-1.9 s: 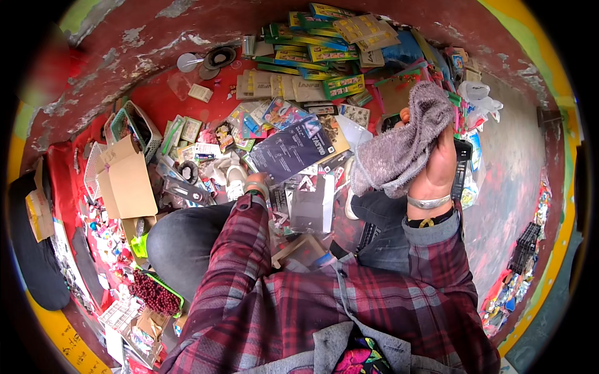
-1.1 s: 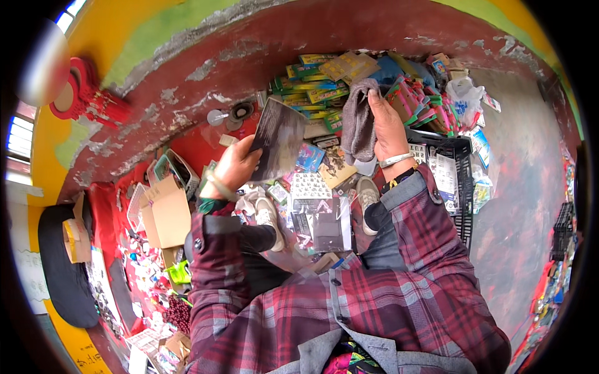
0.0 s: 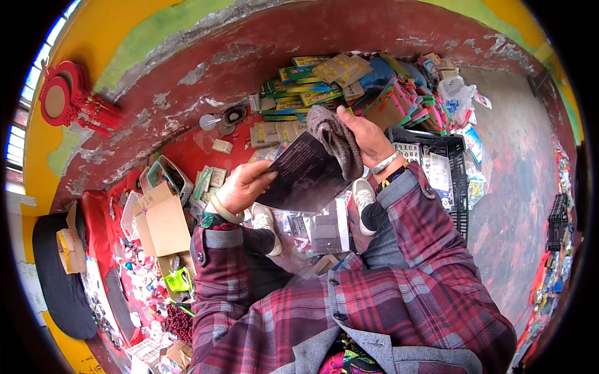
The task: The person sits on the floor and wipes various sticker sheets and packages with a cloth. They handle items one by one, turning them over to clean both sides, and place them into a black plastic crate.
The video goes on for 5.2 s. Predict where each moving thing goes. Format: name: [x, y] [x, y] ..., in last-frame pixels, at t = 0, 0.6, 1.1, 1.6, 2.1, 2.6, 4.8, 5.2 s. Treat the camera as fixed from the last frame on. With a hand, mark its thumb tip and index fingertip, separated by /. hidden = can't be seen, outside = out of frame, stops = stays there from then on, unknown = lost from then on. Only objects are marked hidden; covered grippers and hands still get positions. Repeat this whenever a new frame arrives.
grey-purple cloth: [335, 140] [324, 147] [302, 143] [324, 142] [335, 142] [315, 169] [326, 167] [320, 161]
large letter tattoo pack with purple back: [304, 176] [308, 179] [304, 176] [288, 170] [269, 169] [293, 193] [303, 189] [305, 193]
left hand: [273, 176]/[275, 172] [282, 180]/[282, 179] [291, 150]/[285, 153] [236, 139]/[239, 140] [196, 147]/[202, 143] [307, 183]/[305, 155] [300, 176]/[295, 175] [298, 168]/[295, 166]
right hand: [340, 107]/[322, 124] [317, 151]/[312, 144] [300, 156]/[298, 145] [319, 151]/[320, 140] [335, 152]/[333, 140] [321, 177]/[314, 166] [312, 159]/[306, 157] [313, 162]/[305, 159]

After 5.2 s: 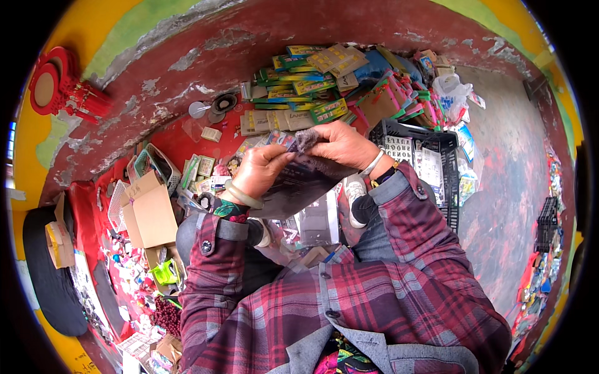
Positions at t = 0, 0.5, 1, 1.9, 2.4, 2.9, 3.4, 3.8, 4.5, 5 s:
grey-purple cloth: [314, 150] [328, 144] [328, 153] [347, 129] [364, 88] [269, 148] [271, 137] [295, 112] [322, 100] [273, 137]
large letter tattoo pack with purple back: [298, 182] [287, 175] [289, 175] [299, 179] [280, 171] [287, 167] [282, 165] [297, 175] [273, 155] [255, 137]
left hand: [291, 156]/[288, 154] [273, 150]/[271, 152] [271, 143]/[270, 144] [255, 166]/[282, 153] [245, 169]/[266, 148] [243, 146]/[269, 130] [237, 150]/[266, 131] [262, 167]/[284, 152] [234, 149]/[259, 132] [221, 139]/[239, 125]
right hand: [307, 151]/[298, 147] [321, 127]/[308, 128] [312, 142]/[307, 142] [336, 109]/[326, 105] [394, 76]/[380, 69] [270, 182]/[257, 150] [273, 183]/[261, 145] [293, 133]/[290, 107] [331, 105]/[317, 88] [266, 169]/[267, 130]

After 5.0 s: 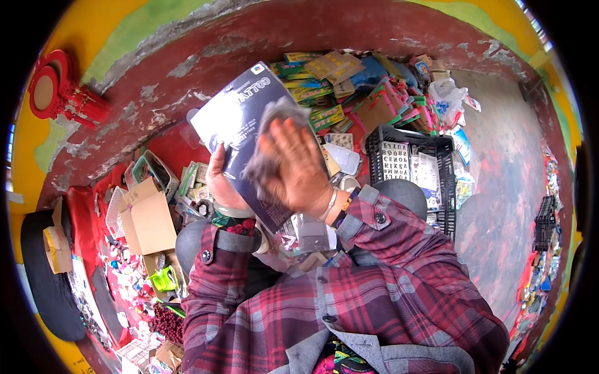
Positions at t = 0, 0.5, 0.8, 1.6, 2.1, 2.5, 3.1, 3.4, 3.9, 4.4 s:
grey-purple cloth: [273, 145] [319, 139] [320, 149] [328, 136] [266, 180] [290, 140] [332, 118] [307, 137] [306, 156] [278, 193]
large letter tattoo pack with purple back: [255, 145] [281, 158] [262, 149] [253, 121] [253, 115] [234, 114] [229, 117] [225, 113] [271, 93] [242, 144]
left hand: [221, 147]/[239, 133] [243, 150]/[256, 141] [223, 142]/[239, 130] [247, 152]/[256, 144] [243, 143]/[264, 135] [232, 139]/[259, 122] [206, 142]/[224, 123] [219, 141]/[239, 124] [214, 140]/[244, 123] [211, 142]/[227, 124]
right hand: [266, 177]/[267, 138] [311, 123]/[306, 118] [308, 138]/[302, 132] [326, 123]/[323, 111] [277, 179]/[254, 152] [295, 151]/[286, 117] [347, 98]/[331, 99] [321, 115]/[305, 114] [309, 157]/[297, 139] [290, 203]/[269, 195]

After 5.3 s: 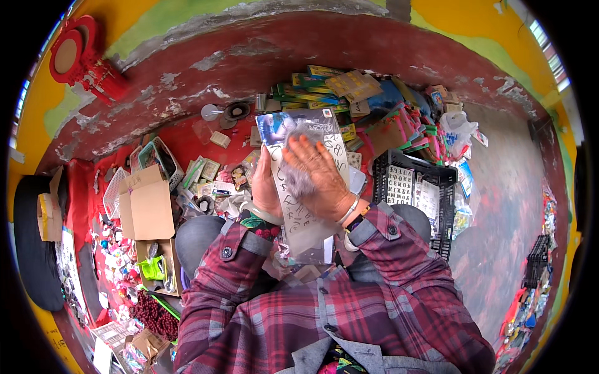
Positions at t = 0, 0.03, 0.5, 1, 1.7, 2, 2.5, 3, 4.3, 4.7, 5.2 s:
grey-purple cloth: [299, 161] [303, 157] [310, 153] [290, 172] [325, 146] [279, 193] [335, 153] [342, 149] [299, 176] [304, 176] hidden
large letter tattoo pack with purple back: [304, 182] [304, 182] [324, 197] [300, 167] [300, 178] [274, 146] [277, 157] [293, 148] [235, 119] [237, 126] [300, 142]
left hand: [264, 147]/[290, 136] [266, 147]/[292, 135] [293, 163]/[313, 154] [254, 143]/[287, 132] [268, 152]/[295, 141] [231, 142]/[263, 128] [232, 140]/[264, 124] [273, 152]/[280, 138] [231, 136]/[240, 122] [223, 137]/[231, 122] [257, 146]/[274, 132]
right hand: [295, 187]/[285, 151] [297, 182]/[290, 146] [301, 173]/[297, 139] [292, 193]/[277, 167] [316, 154]/[317, 121] [285, 209]/[264, 183] [329, 136]/[324, 129] [332, 138]/[330, 134] [294, 171]/[288, 161] [295, 177]/[293, 162] [330, 168]/[321, 156]

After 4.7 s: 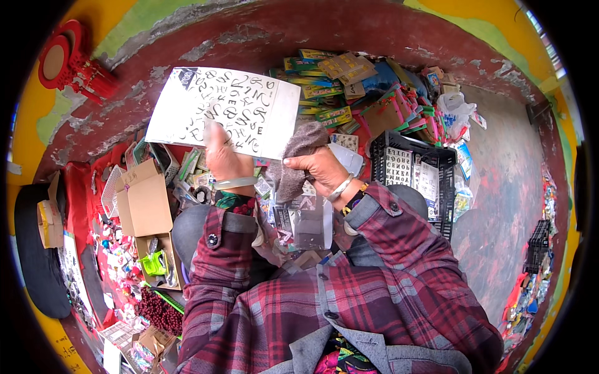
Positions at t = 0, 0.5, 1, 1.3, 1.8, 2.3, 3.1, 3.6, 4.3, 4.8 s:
grey-purple cloth: [298, 159] hidden hidden hidden [281, 163] [282, 176] [280, 193] [278, 197] stops
large letter tattoo pack with purple back: [226, 112] [292, 123] [295, 128] [322, 128] [498, 188] [453, 238] [412, 257] [404, 256] stops
left hand: [212, 124]/[220, 109] [247, 130]/[265, 116] [265, 137]/[279, 134] [268, 139]/[276, 144] [270, 144]/[277, 151] [276, 165]/[280, 171] [278, 179]/[280, 184] [275, 187]/[277, 190] [275, 205]/[273, 189] unknown
right hand: [288, 161]/[285, 146] [325, 150]/[314, 138] [347, 107]/[332, 111] [352, 127]/[349, 129] [490, 198]/[487, 199] [442, 247]/[441, 249] [393, 277]/[393, 275] [403, 239]/[405, 237] [402, 229]/[401, 227] [406, 224]/[406, 225]

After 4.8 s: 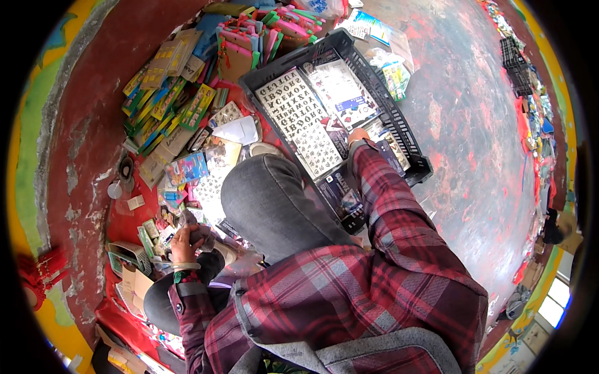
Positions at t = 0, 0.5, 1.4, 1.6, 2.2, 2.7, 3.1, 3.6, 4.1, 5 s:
grey-purple cloth: [195, 232] [197, 232] [182, 227] [167, 229] [158, 234] [122, 205] [130, 163] [123, 181] [122, 147] [143, 198]
small white tattoo sheet with dark header: [210, 196] [210, 196] [210, 196] [210, 196] [210, 196] [210, 196] [211, 196] [201, 199] [112, 230] [98, 260]
right hand: [351, 135]/[353, 136] [355, 142]/[356, 140] [356, 151]/[358, 137] [233, 143]/[220, 116] [154, 235]/[152, 224] [116, 177]/[101, 167] [125, 133]/[115, 137] [115, 148]/[106, 153] [115, 100]/[106, 111] [123, 191]/[116, 180]

